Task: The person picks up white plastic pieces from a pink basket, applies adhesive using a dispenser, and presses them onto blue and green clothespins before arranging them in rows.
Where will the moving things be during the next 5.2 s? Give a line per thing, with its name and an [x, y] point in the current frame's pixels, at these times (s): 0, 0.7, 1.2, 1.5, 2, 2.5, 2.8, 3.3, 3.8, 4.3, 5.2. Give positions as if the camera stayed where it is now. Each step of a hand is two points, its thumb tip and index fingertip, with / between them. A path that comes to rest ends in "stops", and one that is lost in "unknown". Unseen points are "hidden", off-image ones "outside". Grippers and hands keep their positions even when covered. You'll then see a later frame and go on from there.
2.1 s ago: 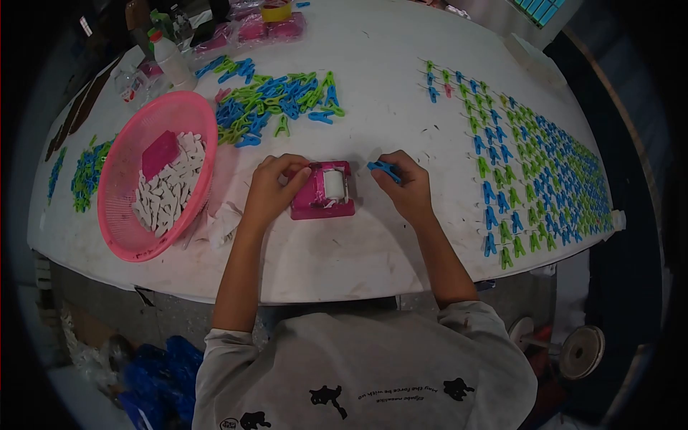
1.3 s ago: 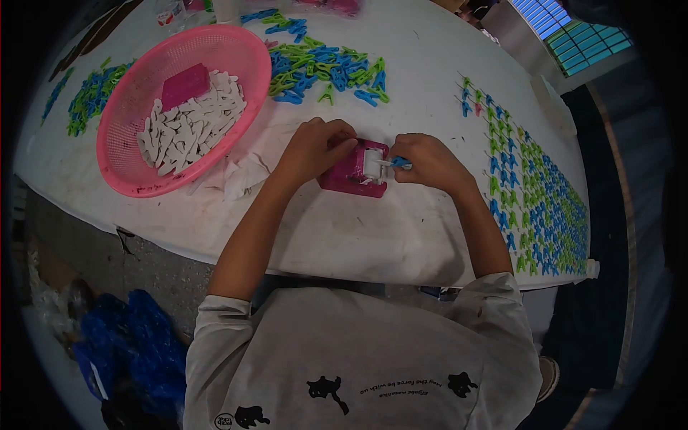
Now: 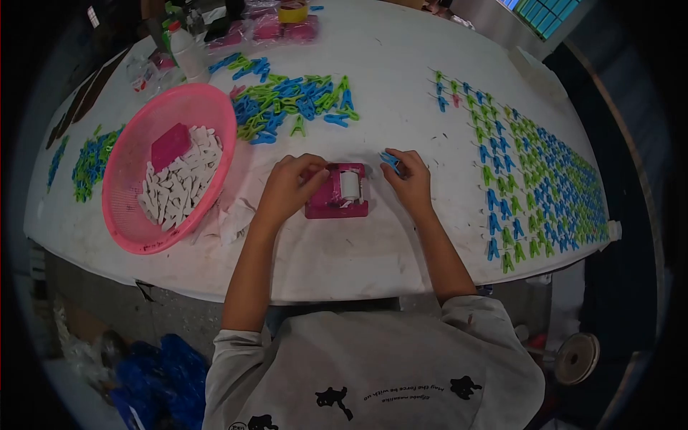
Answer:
blue clothespin: [391, 161] [405, 162] [405, 161] [404, 161] [403, 161] [401, 159] [410, 148] [439, 133] [453, 130] [457, 132] [465, 124]
right hand: [384, 166]/[387, 152] [395, 168]/[403, 160] [395, 168]/[404, 161] [395, 166]/[406, 164] [398, 170]/[407, 169] [399, 166]/[408, 166] [409, 153]/[417, 156] [435, 139]/[442, 144] [454, 135]/[468, 139] [456, 141]/[464, 144] [458, 133]/[459, 136]

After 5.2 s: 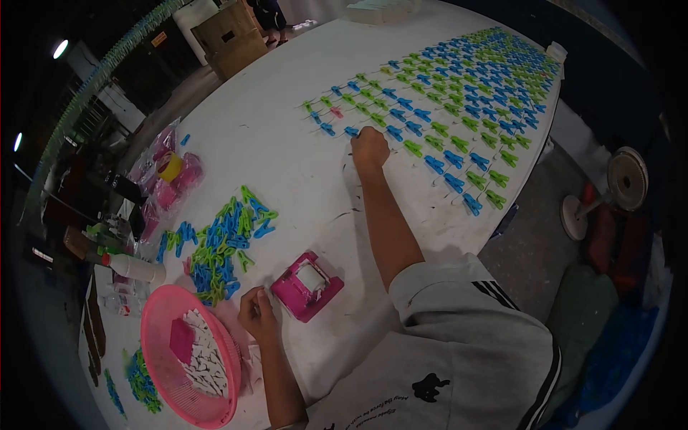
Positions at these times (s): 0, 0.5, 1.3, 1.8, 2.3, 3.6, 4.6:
right hand: [358, 140]/[361, 141] [357, 137]/[362, 138] [357, 132]/[357, 134] [356, 131]/[357, 134] [355, 131]/[357, 133] [318, 203]/[316, 199] [321, 234]/[315, 224]

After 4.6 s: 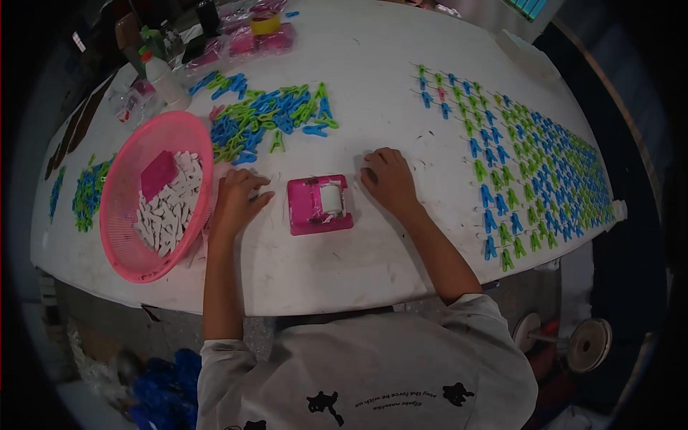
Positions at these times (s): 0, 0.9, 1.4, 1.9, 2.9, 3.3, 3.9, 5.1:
flat white plastic piece: [256, 193] [272, 179] [314, 183] [314, 192] [315, 190] [315, 190] [315, 190] [320, 194]
left hand: [268, 196]/[264, 181] [268, 186]/[266, 180] [300, 182]/[299, 177] [310, 198]/[308, 186] [312, 194]/[312, 185] [310, 194]/[311, 185] [311, 194]/[312, 185] [317, 199]/[318, 190]
right hand: [366, 172]/[369, 160] [367, 173]/[370, 161] [351, 180]/[353, 167] [337, 197]/[334, 190] [341, 199]/[332, 189] [340, 204]/[329, 195] [340, 205]/[329, 195] [345, 202]/[340, 197]

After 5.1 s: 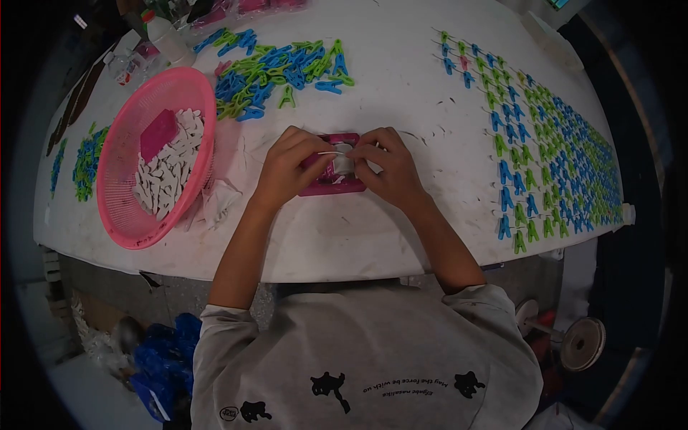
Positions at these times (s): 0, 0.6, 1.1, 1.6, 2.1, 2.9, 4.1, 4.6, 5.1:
flat white plastic piece: [332, 153] [335, 152] [338, 152] [341, 153] [341, 154] [345, 153] [359, 155] [362, 156] [353, 157]
right hand: [359, 163]/[354, 157] [360, 162]/[357, 156] [360, 161]/[358, 156] [361, 160]/[360, 155] [358, 163]/[354, 154] [359, 164]/[354, 155] [374, 162]/[372, 155] [376, 162]/[375, 155] [369, 165]/[368, 158]

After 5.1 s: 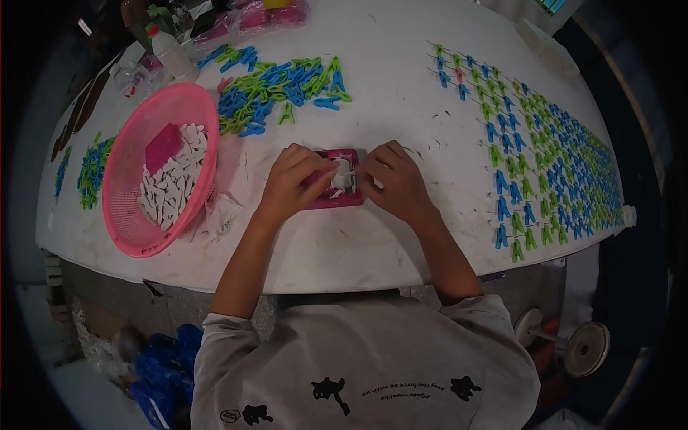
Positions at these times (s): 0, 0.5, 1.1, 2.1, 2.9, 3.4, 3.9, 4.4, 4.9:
blue clothespin: [326, 103] [326, 103] [326, 103] [326, 103] [326, 103] [326, 103] [339, 112] [358, 107] [370, 135]
flat white plastic piece: [349, 172] [343, 183] [342, 180] [310, 153] [313, 152] [316, 155] [310, 152] [304, 149] [311, 146]
left hand: [329, 173]/[329, 166] [334, 185]/[334, 176] [333, 184]/[331, 175] [310, 157]/[306, 153] [309, 154]/[305, 149] [310, 161]/[307, 154] [305, 154]/[301, 147] [300, 149]/[296, 144] [305, 159]/[303, 149]
right hand: [365, 179]/[364, 173] [356, 186]/[351, 177] [355, 185]/[351, 177] [370, 123]/[371, 112] [341, 125]/[343, 104] [341, 125]/[343, 107] [343, 122]/[345, 105] [358, 120]/[361, 110] [376, 149]/[377, 131]

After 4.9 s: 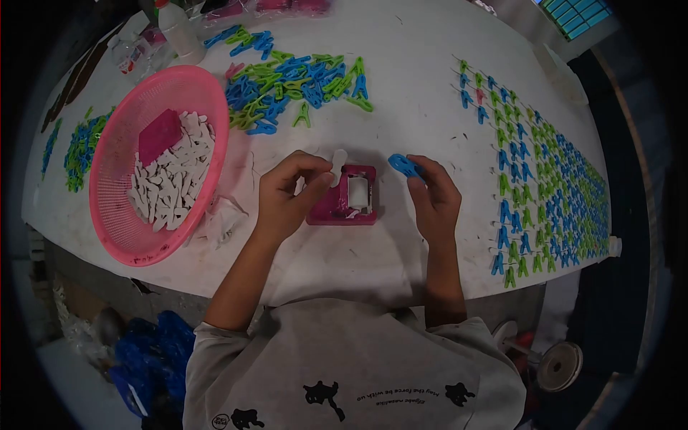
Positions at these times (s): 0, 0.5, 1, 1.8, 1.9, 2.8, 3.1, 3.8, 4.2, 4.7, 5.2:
blue clothespin: [404, 166] [372, 182] [372, 183] [385, 180] [384, 180] [295, 176] [273, 176] [266, 213] [271, 227] [276, 244] [282, 261]
flat white plastic piece: [338, 166] [351, 173] [351, 175] [320, 165] [320, 165] [263, 154] [208, 155] [198, 155] [165, 165] [180, 162] [237, 151]
left hand: [328, 179]/[329, 168] [334, 187]/[339, 170] [338, 188]/[342, 171] [305, 171]/[315, 156] [307, 175]/[318, 161] [261, 160]/[250, 152] [214, 162]/[200, 158] [202, 164]/[186, 161] [171, 171]/[158, 169] [185, 168]/[172, 165] [240, 163]/[225, 156]
right hand: [405, 179]/[408, 159] [376, 196]/[379, 172] [375, 197]/[378, 173] [387, 193]/[389, 166] [386, 194]/[388, 167] [270, 174]/[272, 176] [284, 176]/[282, 176] [282, 203]/[280, 204] [246, 224]/[249, 224] [262, 256]/[256, 245] [295, 274]/[288, 254]

